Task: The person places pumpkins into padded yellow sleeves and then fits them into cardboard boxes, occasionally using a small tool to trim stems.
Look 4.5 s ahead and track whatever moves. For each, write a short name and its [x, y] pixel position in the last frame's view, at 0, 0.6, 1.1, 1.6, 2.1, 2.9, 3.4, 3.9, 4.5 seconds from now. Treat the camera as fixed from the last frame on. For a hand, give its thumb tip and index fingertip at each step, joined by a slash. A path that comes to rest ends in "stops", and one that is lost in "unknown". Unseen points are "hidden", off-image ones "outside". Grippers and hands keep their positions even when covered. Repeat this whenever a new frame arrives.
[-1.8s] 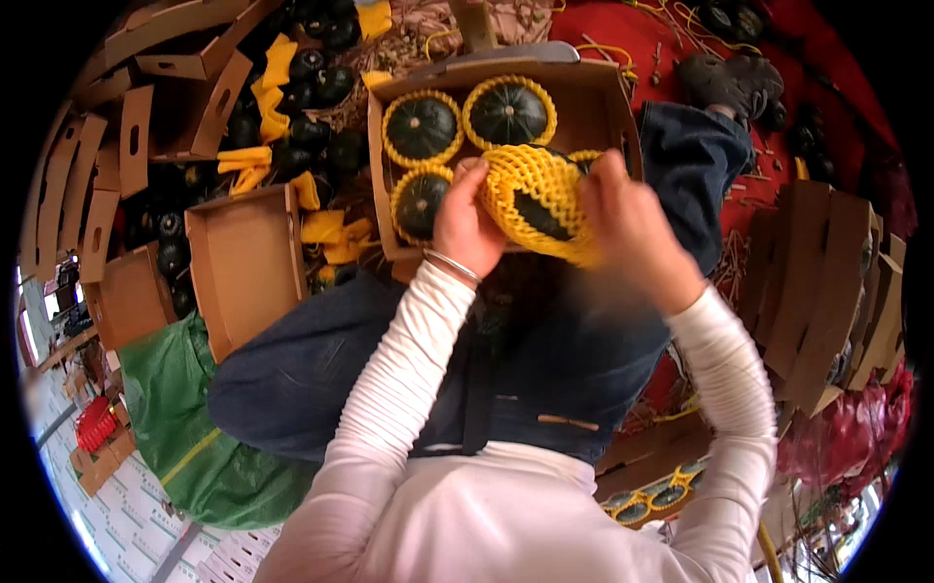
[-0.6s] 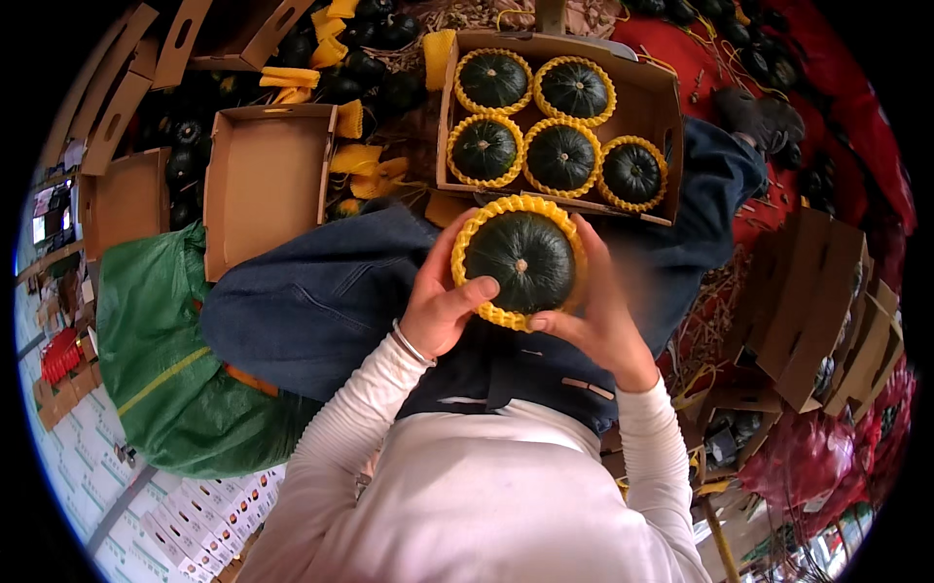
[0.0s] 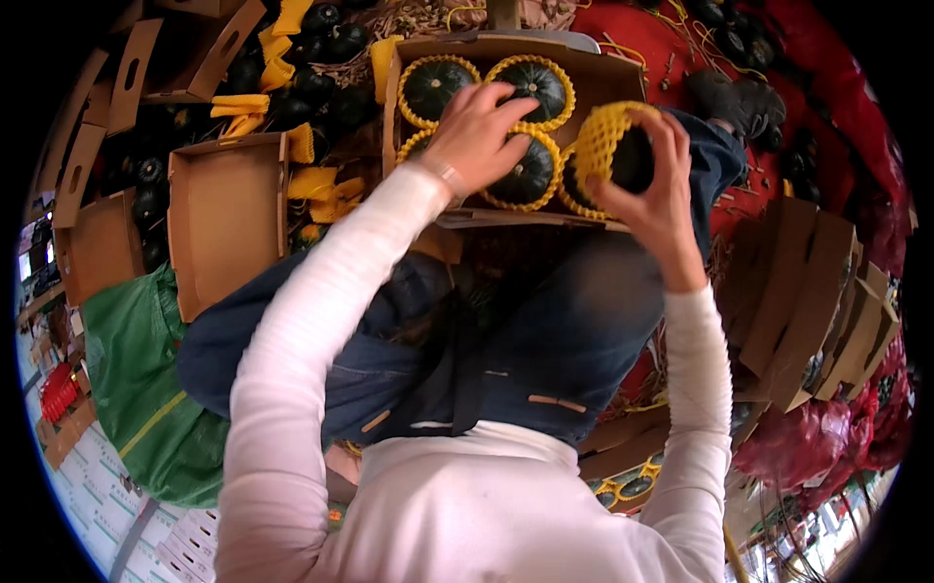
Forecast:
dark green pumpkin: [625, 157] [584, 97] [639, 125] [639, 125] hidden hidden hidden hidden hidden
yellow foam net sleeve: [601, 146] [562, 90] [642, 98] [642, 98] hidden hidden hidden hidden hidden
cardboard box of sleeved pumpkins: [514, 131] [514, 131] [524, 131] [653, 460] [627, 469] stops
left hand: [528, 150]/[532, 100] [503, 108]/[491, 60] [345, 127]/[367, 119] [667, 433]/[695, 406] [735, 516]/[799, 488] unknown
right hand: [589, 183]/[617, 115] [577, 131]/[579, 83] [637, 201]/[635, 193] [616, 516]/[613, 508] [689, 542]/[701, 541] outside outside outside unknown

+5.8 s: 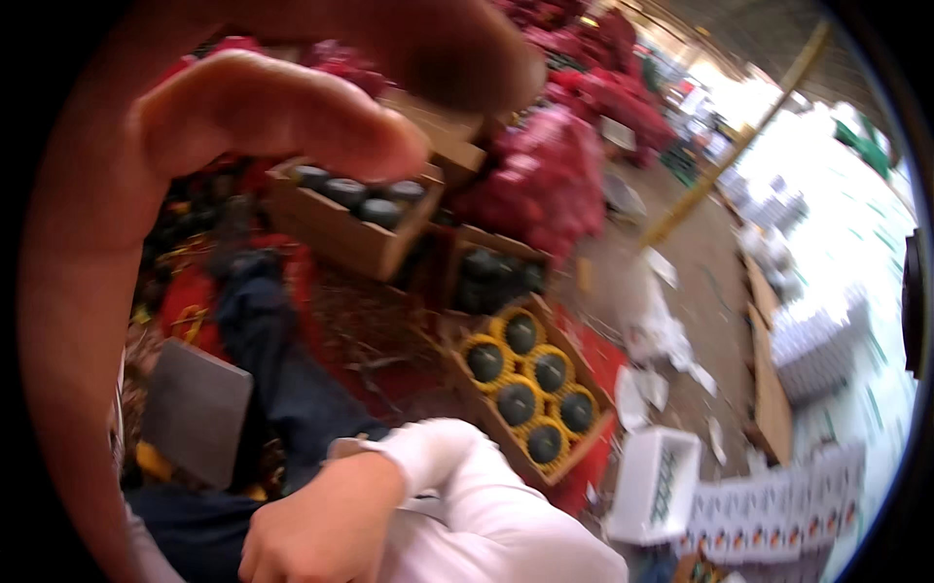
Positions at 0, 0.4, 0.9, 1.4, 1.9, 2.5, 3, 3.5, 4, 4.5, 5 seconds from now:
open cardboard box: hidden outside outside outside [143, 530] [153, 459] [166, 458] [163, 425] stops
right hand: outside [342, 417]/[306, 384] [340, 250]/[323, 256] [192, 417]/[197, 415] [194, 466]/[181, 462] [170, 378]/[168, 375] [127, 302]/[135, 293] [218, 284]/[212, 280] [357, 327]/[359, 328] [299, 394]/[304, 391] [290, 401]/[295, 397]

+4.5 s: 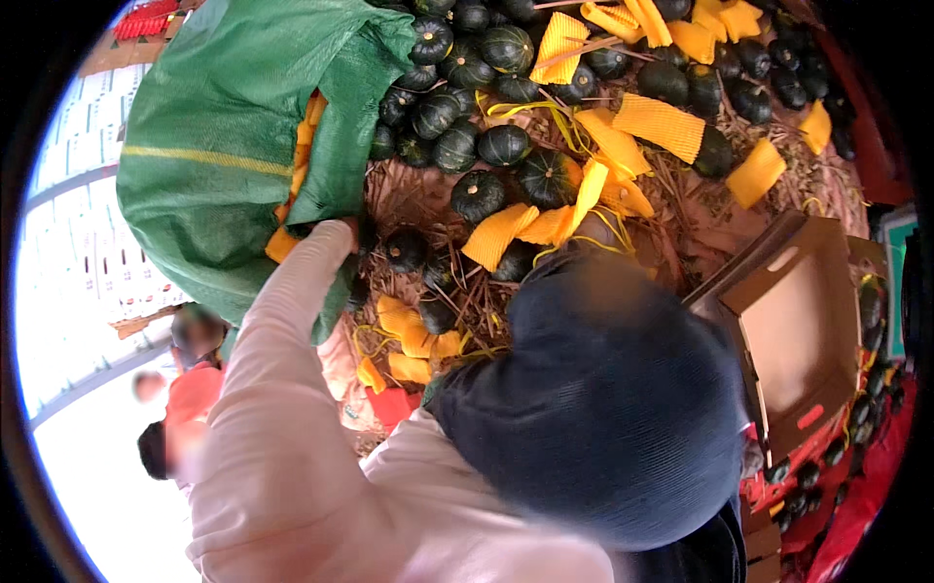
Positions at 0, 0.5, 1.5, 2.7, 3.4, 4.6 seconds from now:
green woven sack of foam sleeves: [248, 160] [220, 175] [269, 162] stops
dark green pumpkin: hidden hidden [498, 201] [804, 258] stops
dark green pumpkin: hidden hidden hidden [672, 266] hidden [769, 294]
dark green pumpkin: hidden hidden hidden [514, 135] [548, 177] [810, 318]
left hand: [373, 234]/[363, 224] [324, 245]/[311, 231] [456, 150]/[515, 176] [589, 195]/[585, 175] [524, 143]/[568, 154] [439, 247]/[428, 216]
right hand: [679, 472]/[681, 459] [686, 444]/[688, 433] [780, 542]/[807, 513] [754, 302]/[682, 237] [713, 291]/[746, 258] [813, 363]/[823, 354]

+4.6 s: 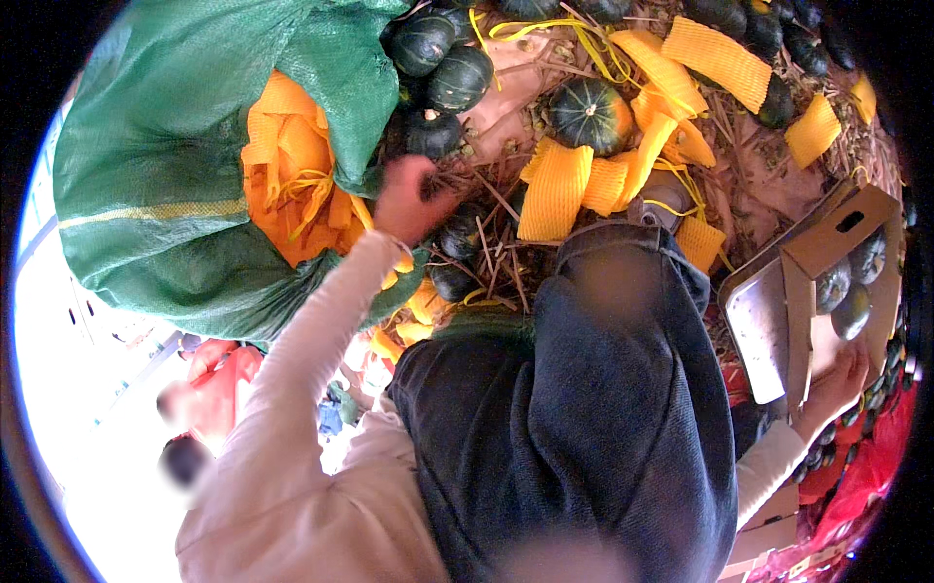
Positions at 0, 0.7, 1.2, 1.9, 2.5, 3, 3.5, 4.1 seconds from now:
dark green pumpkin: [433, 187] [753, 286] [818, 335] [827, 338] stops
dark green pumpkin: [458, 79] [458, 79] [443, 57] [689, 195] [441, 111] stops
dark green pumpkin: hidden hidden [519, 208] [519, 208] [519, 208] [521, 182] [523, 143] [706, 241]
yellow foam net sleeve: [555, 189] [555, 189] [555, 189] [555, 189] [555, 189] [564, 202] [512, 27] [512, 27]
left hand: [449, 199]/[430, 164] [602, 220]/[611, 157] [454, 88]/[440, 28] [644, 125]/[675, 119] [442, 13]/outside [575, 229]/[584, 187] [472, 83]/[572, 110] [469, 280]/[470, 231]
right hand: [849, 348]/[859, 339] [778, 305]/[783, 231] [827, 332]/[837, 315] [724, 262]/[765, 197] [867, 485]/[883, 444] [755, 346]/[758, 325] [724, 280]/[737, 235] [742, 238]/[683, 197]

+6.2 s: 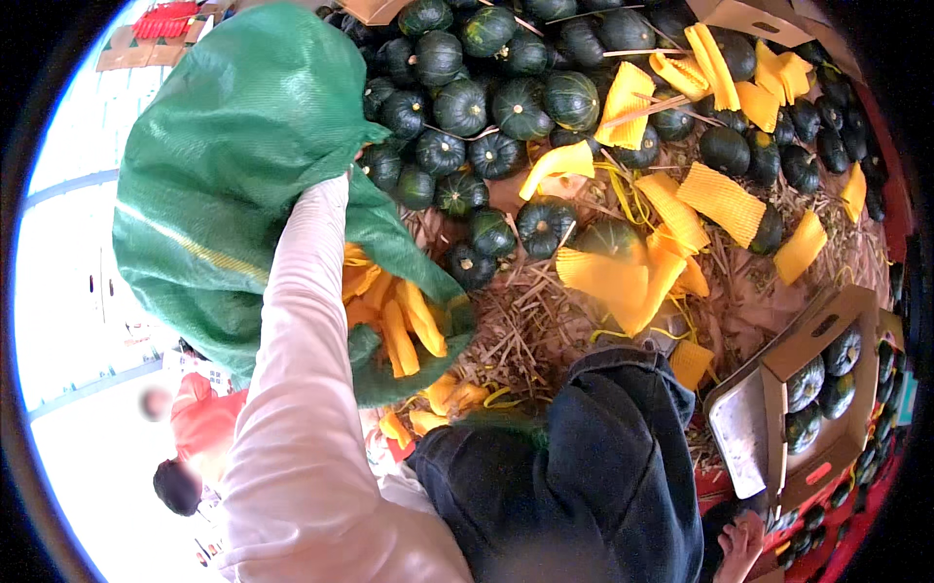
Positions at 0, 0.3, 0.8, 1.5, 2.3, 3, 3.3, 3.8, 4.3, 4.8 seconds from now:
digital platform scale: [738, 434] [738, 434] [738, 434] [738, 434] [738, 434] [738, 434] [738, 434] [738, 434] [738, 434] [737, 409]
green woven sack of foam sleeves: hidden [252, 186] [278, 194] stops
dark green pumpkin: [379, 166] [379, 166] [380, 173] [583, 282] [667, 333] [729, 494] [807, 482] [770, 443] stops
dark green pumpkin with a yellow patch: hidden hidden hidden hidden [456, 102] [724, 257] [856, 429] [816, 433] stops
yellow foam net sleeve: [689, 363] [689, 363] [689, 363] [689, 363] [689, 363] [689, 363] [689, 363] [689, 363] [651, 347] [654, 398]
right hand: [742, 528]/[749, 515] [732, 534]/[736, 523] [712, 507]/[720, 494] [604, 264]/[602, 247] [719, 332]/[683, 286] [755, 515]/[759, 472] [794, 479]/[829, 487] [750, 526]/[759, 522] [625, 365]/[638, 353] [740, 458]/[732, 473]

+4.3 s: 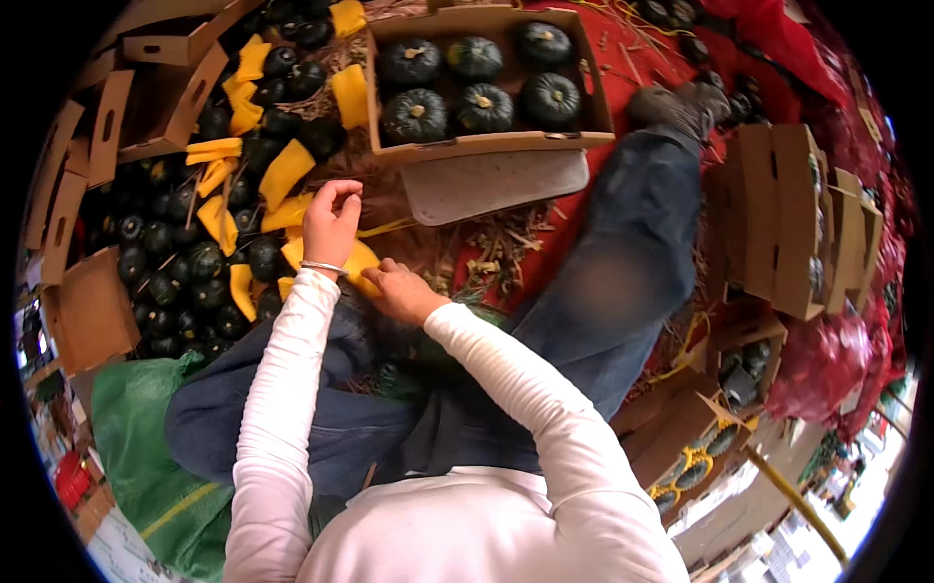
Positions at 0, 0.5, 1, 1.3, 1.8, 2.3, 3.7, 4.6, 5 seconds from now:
open cardboard box: [485, 83] [487, 84] [471, 119] [448, 121] [456, 125] stops
digital platform scale: [493, 181] [492, 180] [472, 213] [456, 220] stops
dark green pumpkin: [410, 61] [410, 61] [410, 61] [410, 61] [410, 61] [410, 61] [394, 107] [405, 103] [383, 106]
dark green pumpkin: [483, 109] [483, 109] [483, 109] [483, 109] [483, 109] [459, 160] [451, 161] stops
yellow foam net sleeve: [362, 268] [409, 273] stops
small metal shears: hidden [687, 288] [687, 288] [683, 274] [674, 246] [661, 212] [461, 116] [432, 100] [496, 114]
pumpkin stem piece: hidden hidden hidden hidden [382, 91] [382, 91] hidden [398, 86] [356, 75]
left hand: [354, 199]/[356, 189] [432, 150]/[429, 141] [400, 200]/[401, 191] [363, 205]/[362, 192] [383, 179]/[387, 165] [444, 155]/[440, 152] [391, 106]/[383, 80] [392, 94]/[388, 80] [351, 81]/[358, 80]
right hand: [384, 291]/[380, 276] [555, 182]/[580, 193] [476, 211]/[480, 210] [626, 257]/[629, 243] [631, 323]/[650, 312] [655, 247]/[667, 206] [495, 142]/[472, 105] [450, 130]/[448, 109] [510, 154]/[512, 120]

